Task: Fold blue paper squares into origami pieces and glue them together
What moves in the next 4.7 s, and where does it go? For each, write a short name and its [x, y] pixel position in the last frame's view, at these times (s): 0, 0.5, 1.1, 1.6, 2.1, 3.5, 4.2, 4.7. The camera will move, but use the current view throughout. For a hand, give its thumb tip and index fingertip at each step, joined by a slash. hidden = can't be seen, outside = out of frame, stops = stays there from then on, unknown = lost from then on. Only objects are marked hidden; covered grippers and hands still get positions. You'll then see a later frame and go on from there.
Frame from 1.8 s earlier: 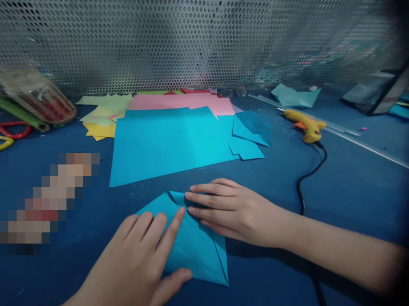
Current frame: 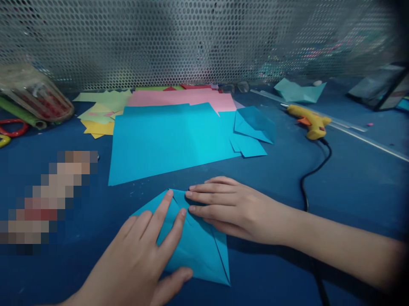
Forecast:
left hand: [184, 258]/[186, 214] [184, 257]/[184, 213] [185, 258]/[188, 213] [187, 254]/[186, 217] [183, 259]/[185, 224] [179, 256]/[192, 225] stops
right hand: [205, 219]/[189, 213] [207, 220]/[189, 213] [206, 220]/[190, 214] [206, 219]/[189, 215] [206, 219]/[191, 215] [209, 217]/[193, 213] [223, 203]/[221, 204] [222, 198]/[208, 204]

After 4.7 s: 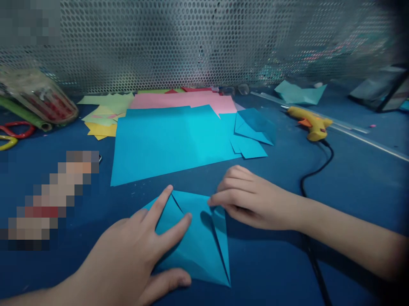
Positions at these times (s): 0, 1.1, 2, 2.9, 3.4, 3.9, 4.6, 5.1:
partly folded blue origami paper: [190, 236] [191, 213] [197, 202] [214, 209] [213, 211] [211, 208] [197, 209] [193, 204]
left hand: [180, 262]/[191, 222] [159, 209]/[169, 194] [162, 230]/[188, 211] [183, 293]/[209, 241] [183, 304]/[210, 238] [181, 297]/[202, 234] [164, 212]/[170, 221] [170, 204]/[167, 213]
right hand: [221, 197]/[207, 203] [235, 189]/[227, 196] [223, 210]/[205, 175] [221, 179]/[207, 182] [215, 203]/[201, 188] [226, 190]/[210, 181] [219, 227]/[203, 211] [212, 256]/[196, 246]

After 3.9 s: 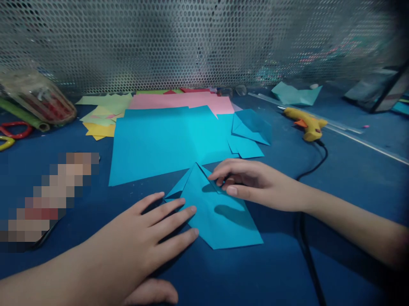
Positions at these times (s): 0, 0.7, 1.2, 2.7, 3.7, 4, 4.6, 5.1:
partly folded blue origami paper: [210, 208] [196, 210] [192, 204] [188, 202] stops
left hand: [180, 297]/[201, 234] [163, 213]/[169, 222] [169, 204]/[166, 214] [176, 279]/[188, 235] [151, 276]/[196, 235] [157, 270]/[196, 232] unknown
right hand: [224, 191]/[209, 182] [217, 227]/[201, 211] [210, 255]/[195, 246] [216, 259]/[194, 253] [214, 249]/[194, 254] [213, 249]/[194, 254] [216, 253]/[193, 255] [215, 254]/[194, 253]

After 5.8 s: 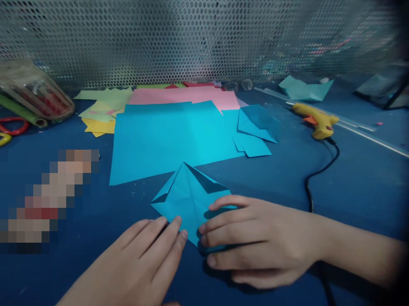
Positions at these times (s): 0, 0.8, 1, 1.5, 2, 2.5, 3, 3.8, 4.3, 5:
partly folded blue origami paper: [192, 202] [194, 202] [193, 200] [186, 196] [185, 195] [178, 194] stops
left hand: [186, 297]/[186, 239] [181, 263]/[187, 235] [183, 267]/[191, 244] [184, 269]/[193, 250] [180, 260]/[198, 241] [179, 262]/[201, 242] [189, 265]/[203, 246] [185, 269]/[200, 234] [183, 274]/[199, 240] [183, 270]/[202, 239]
right hand: [234, 274]/[211, 260] [237, 213]/[220, 211] [231, 217]/[220, 209] [204, 206]/[203, 199] [202, 200]/[200, 204] [196, 192]/[195, 196] [207, 193]/[207, 198] [188, 190]/[193, 197] [187, 188]/[190, 194] [188, 186]/[187, 186]

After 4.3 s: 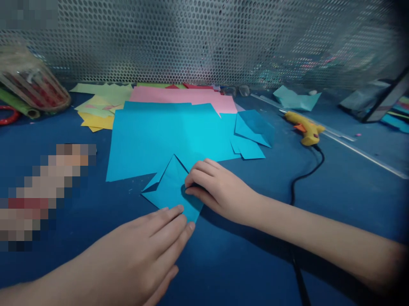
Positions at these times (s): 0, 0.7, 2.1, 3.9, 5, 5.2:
left hand: [181, 268]/[195, 237] [180, 266]/[198, 236] [166, 283]/[198, 232] [75, 174]/[47, 169] [145, 212]/[141, 183] [171, 222]/[175, 217]
right hand: [185, 186]/[188, 193] [185, 184]/[185, 184] [215, 181]/[196, 184] [216, 185]/[197, 187] [210, 190]/[206, 206] [212, 189]/[205, 205]

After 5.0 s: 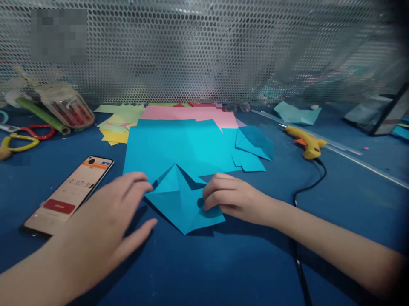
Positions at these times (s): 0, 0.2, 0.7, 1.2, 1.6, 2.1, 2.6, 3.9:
partly folded blue origami paper: [183, 200] [188, 197] [189, 209] [183, 203] [179, 204] [181, 204] [179, 202] [177, 202]
left hand: [155, 216]/[153, 190] [177, 226]/[180, 222] [181, 231]/[194, 226] [173, 223]/[188, 235] [184, 255]/[191, 251] [181, 261]/[190, 258] [183, 269]/[190, 263] [188, 275]/[199, 258]
right hand: [212, 199]/[208, 214] [214, 198]/[207, 212] [216, 214]/[205, 218] [215, 218]/[211, 225] [212, 222]/[213, 219] [220, 219]/[217, 222] [215, 214]/[217, 213] [205, 205]/[214, 207]

